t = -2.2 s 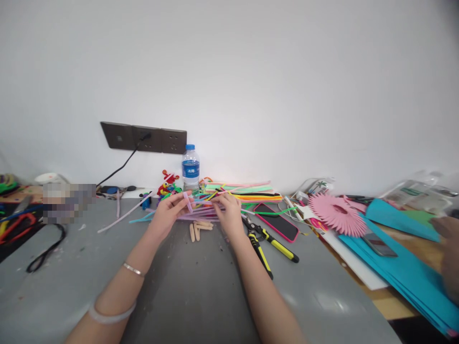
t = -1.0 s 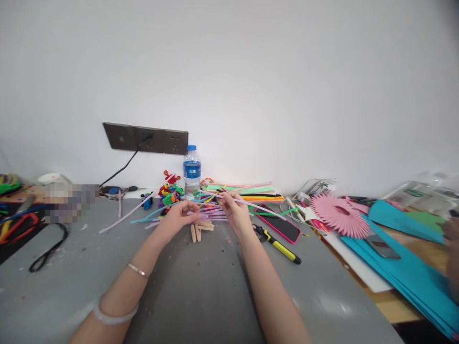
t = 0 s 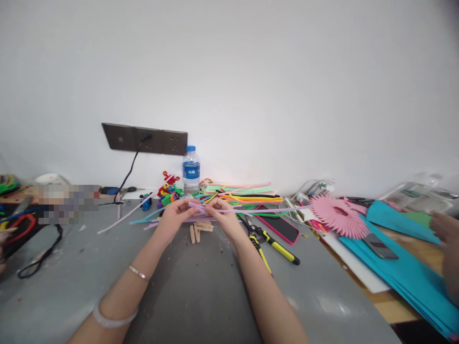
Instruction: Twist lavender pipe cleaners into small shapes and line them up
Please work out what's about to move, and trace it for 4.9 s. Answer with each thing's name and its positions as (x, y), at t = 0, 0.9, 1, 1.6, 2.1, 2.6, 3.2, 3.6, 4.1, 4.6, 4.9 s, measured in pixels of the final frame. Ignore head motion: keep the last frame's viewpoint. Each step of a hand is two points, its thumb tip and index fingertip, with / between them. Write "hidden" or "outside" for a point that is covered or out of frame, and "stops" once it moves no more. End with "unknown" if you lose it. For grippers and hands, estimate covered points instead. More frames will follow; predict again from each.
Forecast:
small folded lavender pipe cleaner: (195, 205) (195, 205) (196, 205) (194, 207) (193, 209) (195, 213) (188, 210) (197, 245) (203, 258) stops
long lavender pipe cleaner: (247, 211) (240, 211) (240, 211) (239, 219) (227, 207) (228, 206) (233, 203) (233, 204) (228, 206) (205, 197) (202, 177)
left hand: (200, 209)/(199, 203) (197, 205)/(196, 201) (197, 205)/(197, 202) (194, 201)/(193, 202) (194, 202)/(194, 202) (196, 204)/(198, 208) (190, 202)/(189, 203) (202, 235)/(198, 237) (199, 211)/(198, 213) (185, 198)/(180, 201) (188, 202)/(185, 201)
right hand: (206, 207)/(209, 210) (202, 211)/(207, 214) (203, 211)/(207, 214) (201, 217)/(204, 213) (201, 217)/(202, 216) (202, 221)/(202, 221) (213, 205)/(214, 205) (210, 206)/(212, 206) (202, 213)/(205, 213) (209, 210)/(204, 209) (210, 209)/(202, 209)

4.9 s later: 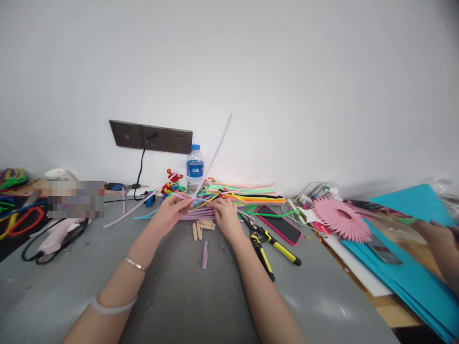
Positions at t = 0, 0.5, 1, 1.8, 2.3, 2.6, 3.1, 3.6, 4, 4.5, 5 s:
long lavender pipe cleaner: (206, 175) (200, 174) (180, 162) (199, 177) (197, 178) (192, 189) (192, 189) (196, 191) (209, 191) stops
long lavender pipe cleaner: (207, 209) (206, 211) (215, 191) (230, 199) (232, 200) (234, 199) (234, 200) (233, 207) (234, 207) (236, 206) (224, 201)
left hand: (192, 199)/(189, 199) (196, 200)/(192, 200) (186, 192)/(184, 191) (207, 210)/(206, 207) (206, 209)/(207, 207) (205, 207)/(206, 205) (203, 207)/(207, 205) (204, 206)/(208, 204) (209, 212)/(211, 212) (202, 206)/(201, 205) (206, 219)/(206, 220)
right hand: (213, 208)/(205, 207) (209, 209)/(207, 210) (240, 193)/(239, 198) (224, 195)/(222, 202) (232, 192)/(226, 202) (232, 192)/(226, 203) (231, 192)/(225, 204) (216, 204)/(214, 202) (213, 209)/(217, 210) (214, 208)/(220, 210) (216, 204)/(218, 207)

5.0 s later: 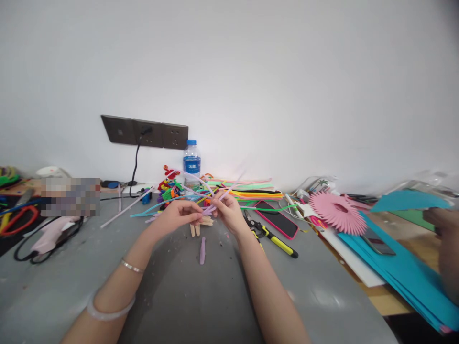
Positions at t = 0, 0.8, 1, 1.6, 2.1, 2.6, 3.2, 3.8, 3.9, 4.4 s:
long lavender pipe cleaner: (204, 184) (199, 190) (197, 192) (198, 192) (198, 192) (204, 192) (217, 189) (219, 200) (221, 198) (220, 196)
left hand: (203, 215)/(202, 217) (207, 218)/(209, 225) (211, 223)/(212, 227) (214, 226)/(214, 229) (214, 230)/(213, 233) (209, 229)/(210, 232) (207, 229)/(208, 232) (207, 234)/(206, 239) (207, 233)/(206, 238) (207, 230)/(208, 235)
right hand: (212, 200)/(215, 204) (206, 204)/(206, 205) (203, 204)/(206, 208) (202, 206)/(208, 208) (201, 205)/(206, 209) (209, 204)/(205, 195) (209, 204)/(210, 196) (207, 217)/(206, 214) stops

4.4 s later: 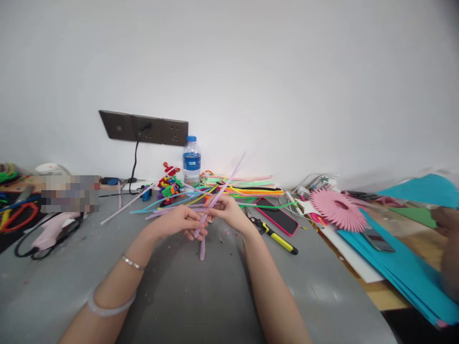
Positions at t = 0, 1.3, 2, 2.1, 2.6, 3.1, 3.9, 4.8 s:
long lavender pipe cleaner: (220, 193) (222, 192) (214, 183) (213, 172) (211, 194) (201, 194) (218, 219) (209, 203)
long lavender pipe cleaner: (222, 192) (226, 188) (218, 178) (214, 167) (214, 194) (205, 195) (222, 231) (213, 209)
left hand: (207, 226)/(208, 231) (206, 210)/(202, 225) (203, 207)/(199, 221) (202, 205)/(198, 219) (201, 204)/(198, 219) (200, 197)/(203, 209) (189, 193)/(195, 200) (183, 189)/(186, 197)
right hand: (204, 213)/(206, 208) (206, 208)/(207, 204) (215, 196)/(209, 190) (211, 198)/(202, 189) (205, 203)/(197, 201) (206, 198)/(208, 206) (207, 198)/(207, 203) (210, 205)/(205, 213)

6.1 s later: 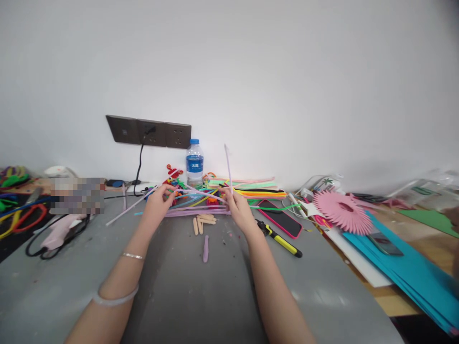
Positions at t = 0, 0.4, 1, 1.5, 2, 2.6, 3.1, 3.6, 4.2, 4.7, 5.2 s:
long lavender pipe cleaner: (201, 193) (201, 192) (198, 203) stops
long lavender pipe cleaner: (230, 184) (216, 197) (218, 184) (207, 199) (207, 204) (170, 149) (253, 189) (236, 185) (234, 188) stops
left hand: (177, 193)/(176, 193) (171, 186)/(173, 190) (183, 211)/(181, 211) (170, 180)/(173, 180) (178, 186)/(177, 192) (146, 176)/(141, 174) (180, 190)/(182, 185) (215, 218)/(222, 224) (216, 216)/(222, 221) (221, 228)/(226, 228) (221, 224)/(225, 216)
right hand: (227, 191)/(217, 191) (217, 202)/(213, 210) (220, 193)/(213, 201) (211, 206)/(206, 212) (220, 196)/(212, 204) (224, 197)/(217, 196) (256, 180)/(249, 188) (236, 184)/(230, 189) (237, 183)/(233, 184) (234, 184)/(232, 185) (236, 186)/(231, 188)

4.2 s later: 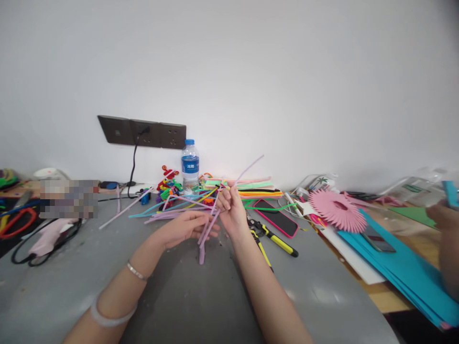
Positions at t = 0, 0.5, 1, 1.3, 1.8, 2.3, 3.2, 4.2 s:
long lavender pipe cleaner: (229, 189) (228, 191) (228, 190) (217, 189) (224, 191) (233, 185) (217, 184) (217, 187)
left hand: (211, 218)/(218, 222) (216, 230)/(221, 229) (216, 226)/(220, 217) (211, 221)/(215, 214) (208, 216)/(200, 214) (207, 215)/(204, 215) (203, 212)/(201, 219) (199, 211)/(199, 217)
right hand: (232, 184)/(228, 185) (229, 185)/(227, 186) (231, 187)/(226, 189) (209, 202)/(208, 203) (211, 200)/(213, 203) (206, 211)/(208, 209) (223, 193)/(223, 197) (205, 205)/(202, 208)

